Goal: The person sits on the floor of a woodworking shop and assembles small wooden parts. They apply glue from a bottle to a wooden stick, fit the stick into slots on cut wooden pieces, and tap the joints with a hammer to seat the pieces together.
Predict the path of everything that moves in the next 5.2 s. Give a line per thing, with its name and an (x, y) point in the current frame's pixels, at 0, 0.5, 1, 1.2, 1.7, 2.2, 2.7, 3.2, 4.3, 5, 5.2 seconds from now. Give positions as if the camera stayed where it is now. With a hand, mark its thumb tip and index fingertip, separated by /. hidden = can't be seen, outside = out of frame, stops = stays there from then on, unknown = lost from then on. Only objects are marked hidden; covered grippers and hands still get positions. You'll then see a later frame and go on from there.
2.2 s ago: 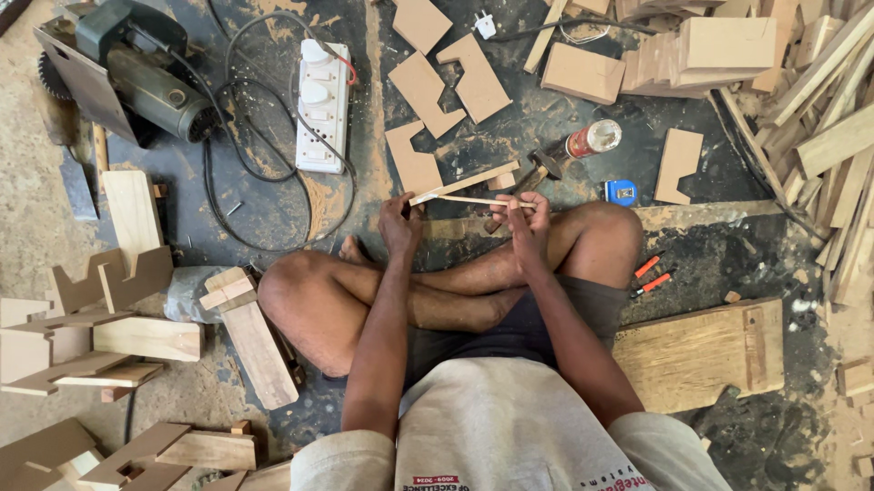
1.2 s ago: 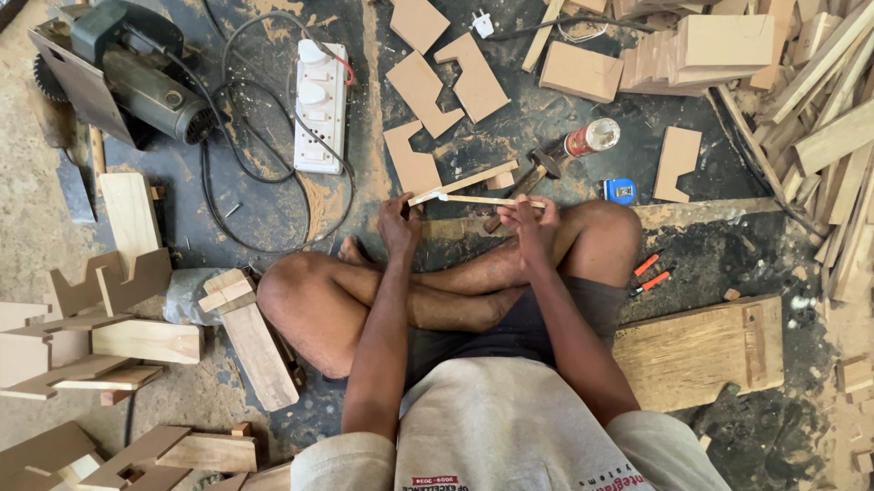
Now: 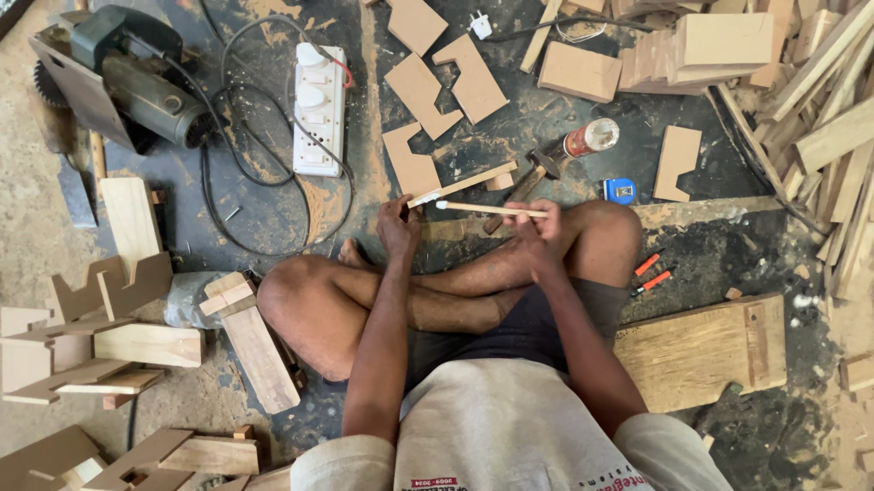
thin wooden glue stick: (492, 209) (640, 144) (622, 135) (631, 134) stops
left hand: (415, 196)/(411, 180) (421, 195)/(415, 181) (421, 195)/(417, 178) (417, 195)/(412, 177) (411, 198)/(405, 181) (409, 194)/(404, 180) (413, 197)/(405, 183) (413, 198)/(405, 183) (415, 199)/(406, 186) (410, 203)/(406, 180) (407, 206)/(392, 181)
right hand: (515, 200)/(528, 191) (674, 141)/(694, 125) (617, 120)/(693, 71) (569, 163)/(609, 119) (430, 231)/(426, 183) (431, 234)/(394, 186) (442, 226)/(430, 172) (453, 230)/(421, 181) (464, 227)/(440, 172) (520, 209)/(544, 171) (522, 207)/(549, 170)

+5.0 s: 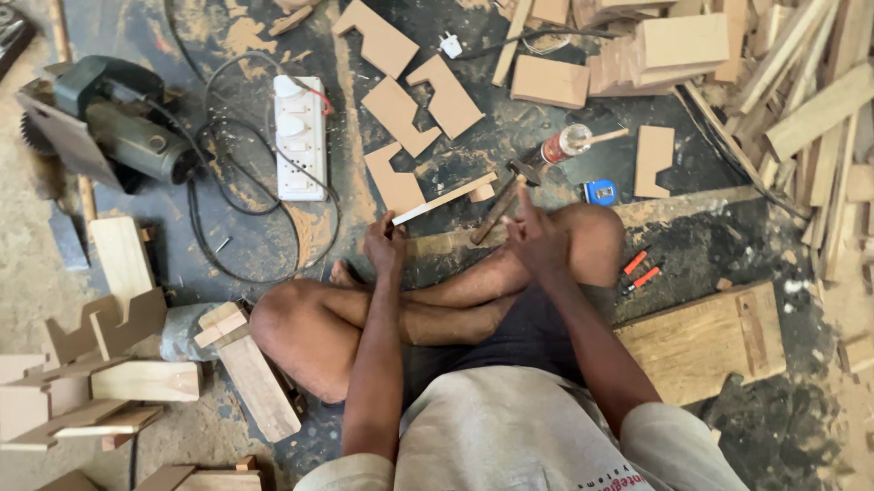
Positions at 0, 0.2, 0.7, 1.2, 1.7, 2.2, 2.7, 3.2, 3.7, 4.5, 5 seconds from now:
notched MDF piece: (397, 116) (397, 116) (397, 116) (399, 97) (381, 140) (412, 173) (396, 179) stops
left hand: (395, 220)/(390, 198) (393, 223)/(376, 200) (425, 146)/(418, 122) (446, 116)/(441, 103) (333, 99)/(340, 87) (374, 171)/(341, 139) (396, 199)/(388, 178) (394, 204)/(368, 173) (408, 221)/(409, 213) (402, 226)/(398, 218) (409, 237)/(399, 218)
right hand: (503, 217)/(521, 179) (505, 215)/(527, 177) (514, 198)/(546, 160) (516, 175)/(547, 137) (515, 191)/(546, 156) (429, 204)/(454, 142) (401, 206)/(417, 134) (402, 209)/(416, 140) (409, 209)/(422, 143) stops

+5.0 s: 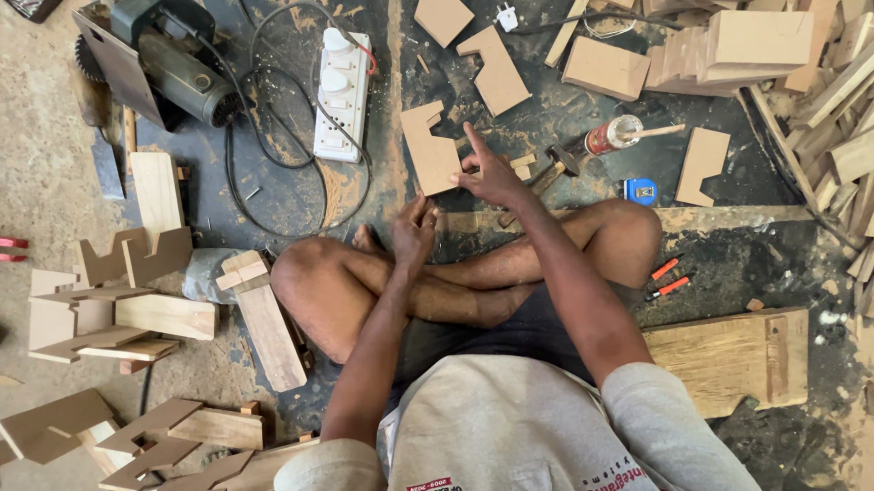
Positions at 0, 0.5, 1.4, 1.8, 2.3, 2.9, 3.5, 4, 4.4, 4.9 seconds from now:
notched MDF piece: (432, 150) (433, 148) (423, 140) (417, 138) (418, 144) (429, 144) stops
left hand: (434, 205)/(427, 185) (423, 200)/(413, 178) (202, 219)/(194, 210) (193, 195)/(198, 202) (223, 183)/(222, 174) (409, 187)/(414, 174) (427, 182)/(421, 167) (429, 181)/(423, 167) (433, 179)/(432, 169) (437, 185)/(441, 183)
right hand: (441, 178)/(464, 109) (443, 175)/(465, 108) (438, 169)/(456, 104) (431, 164)/(448, 102) (438, 173)/(455, 114) (443, 173)/(462, 110) stops

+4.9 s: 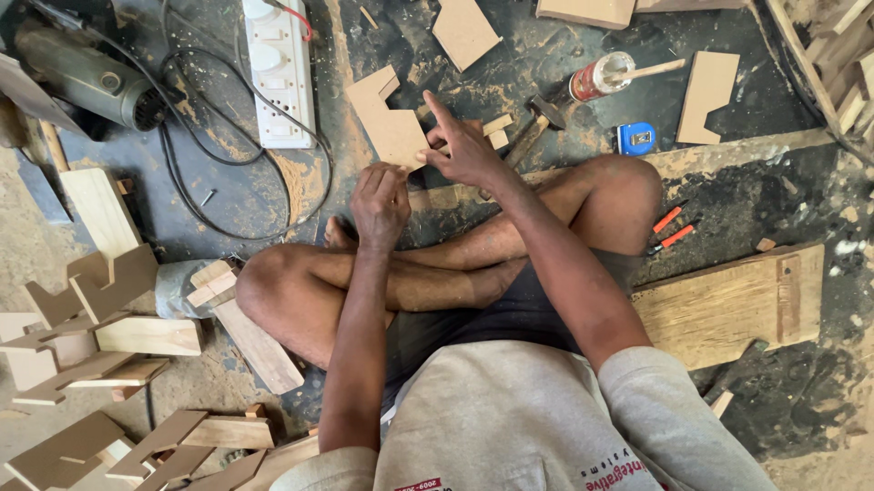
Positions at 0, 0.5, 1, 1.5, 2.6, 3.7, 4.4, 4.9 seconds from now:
hammer with wooden handle: (530, 134) (530, 134) (529, 134) (511, 171) (440, 166) (439, 164) (422, 114) (422, 113)
left hand: (399, 173)/(402, 170) (398, 173)/(402, 172) (392, 183)/(399, 174) (395, 173)/(384, 162) stops
right hand: (409, 154)/(423, 77) (475, 118)/(508, 67) (507, 146)/(588, 100) (498, 203)/(528, 156) (452, 203)/(447, 164) (450, 205)/(441, 164) (400, 164)/(422, 89) (397, 163)/(421, 92)

